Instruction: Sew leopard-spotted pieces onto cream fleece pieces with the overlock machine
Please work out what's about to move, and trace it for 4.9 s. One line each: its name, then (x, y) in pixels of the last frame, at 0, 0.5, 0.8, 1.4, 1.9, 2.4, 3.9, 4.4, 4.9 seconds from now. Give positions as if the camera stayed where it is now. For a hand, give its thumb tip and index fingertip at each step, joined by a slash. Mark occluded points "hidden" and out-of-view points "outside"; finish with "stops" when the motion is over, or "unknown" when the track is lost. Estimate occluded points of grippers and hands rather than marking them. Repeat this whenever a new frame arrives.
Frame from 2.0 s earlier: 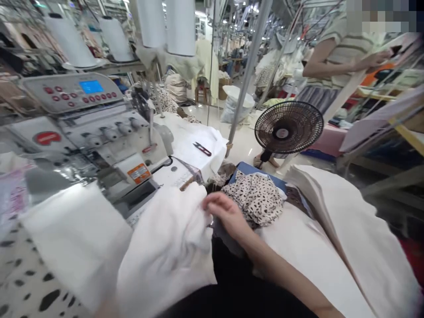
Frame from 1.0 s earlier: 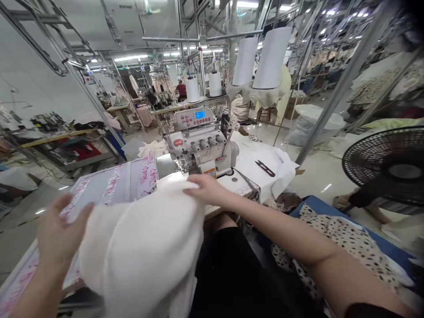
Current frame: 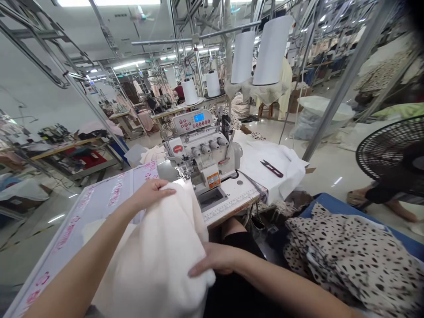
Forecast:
cream fleece piece: (159, 256) (168, 245) (167, 243) (171, 242) (171, 243) (165, 243) (165, 233) (164, 229) (152, 231)
left hand: (175, 191)/(171, 195) (180, 184)/(177, 187) (182, 185)/(179, 188) (183, 185)/(179, 188) (182, 184)/(179, 183) (190, 197)/(191, 185) (173, 169)/(174, 167) (167, 212)/(156, 191) (93, 244)/(97, 239)
right hand: (193, 279)/(181, 264) (199, 238)/(202, 242) (191, 252)/(204, 252) (193, 258)/(207, 259) (203, 254)/(201, 253) (203, 252)/(201, 252) (194, 205)/(209, 209) (196, 208)/(197, 202) (189, 255)/(187, 247)

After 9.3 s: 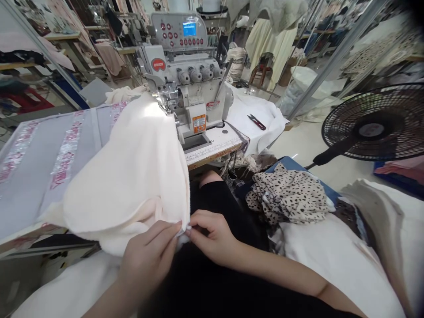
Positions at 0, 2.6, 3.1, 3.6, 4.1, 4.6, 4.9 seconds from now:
cream fleece piece: (136, 177) (149, 155) (143, 141) (163, 150) (156, 155) (146, 163) (141, 140)
leopard-spotted piece with cream panel: hidden (198, 184) (177, 169) (200, 171) (197, 177) (194, 182) (192, 185)
right hand: (187, 231)/(181, 236) (180, 136)/(180, 139) (184, 135)/(180, 135) (183, 150)/(195, 155) (182, 140)/(195, 148) (172, 127)/(182, 135) (187, 162)/(186, 160)

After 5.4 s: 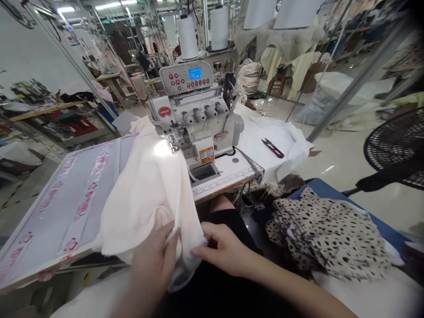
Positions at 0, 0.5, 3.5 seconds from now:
leopard-spotted piece with cream panel: (189, 252) (186, 270) hidden
left hand: (175, 234)/(177, 223) (180, 237)/(181, 235) unknown
right hand: (193, 252)/(194, 246) (191, 237)/(187, 244) unknown

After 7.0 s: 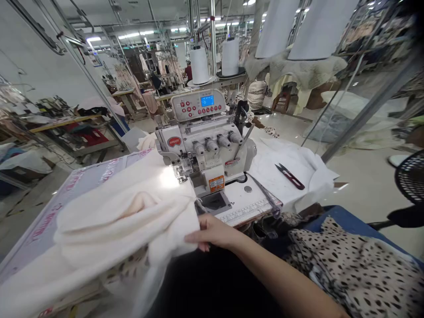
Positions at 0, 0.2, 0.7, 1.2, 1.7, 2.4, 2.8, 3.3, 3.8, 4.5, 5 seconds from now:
cream fleece piece: (123, 221) (123, 230) (141, 228) (145, 216) (147, 208) (142, 209) (141, 209) (149, 209) (130, 207) (141, 212) (143, 209)
leopard-spotted piece with cream panel: (129, 268) hidden hidden hidden hidden (165, 263) (170, 266) (173, 253) (154, 288) (172, 294) (185, 259)
right hand: (185, 240)/(190, 241) (181, 267)/(182, 257) (194, 289)/(200, 283) (187, 232)/(184, 222) (188, 228)/(201, 233) (186, 216)/(199, 222) (190, 221)/(203, 229) (191, 231)/(187, 224) (149, 230)/(145, 231) (191, 225)/(186, 223) (198, 234)/(200, 237)

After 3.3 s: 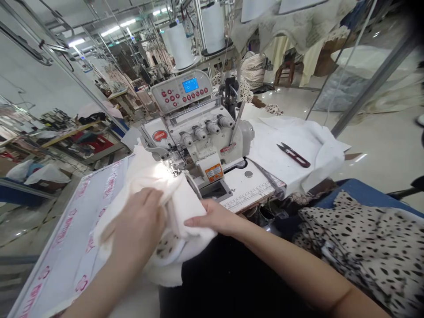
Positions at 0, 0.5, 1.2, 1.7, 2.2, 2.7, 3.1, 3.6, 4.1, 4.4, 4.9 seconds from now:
cream fleece piece: (142, 208) (123, 208) (131, 212) (134, 208) (134, 208) (133, 204) (126, 204) (147, 233) (142, 261) (145, 272) (132, 293)
leopard-spotted piece with cream panel: (171, 246) (159, 278) (168, 285) (183, 251) (177, 254) (171, 257) (157, 271) hidden hidden hidden hidden
left hand: (157, 204)/(161, 195) (152, 257)/(145, 251) (158, 240)/(165, 219) (159, 236)/(168, 229) (176, 235)/(187, 215) (171, 210)/(174, 202) (63, 264)/(83, 242) outside/(184, 300) outside outside outside
right hand: (186, 223)/(184, 217) (149, 226)/(145, 227) (185, 219)/(178, 217) (193, 226)/(198, 228) (192, 219)/(197, 225) (177, 223)/(178, 222) (183, 284)/(179, 267) outside/(184, 302) outside outside outside

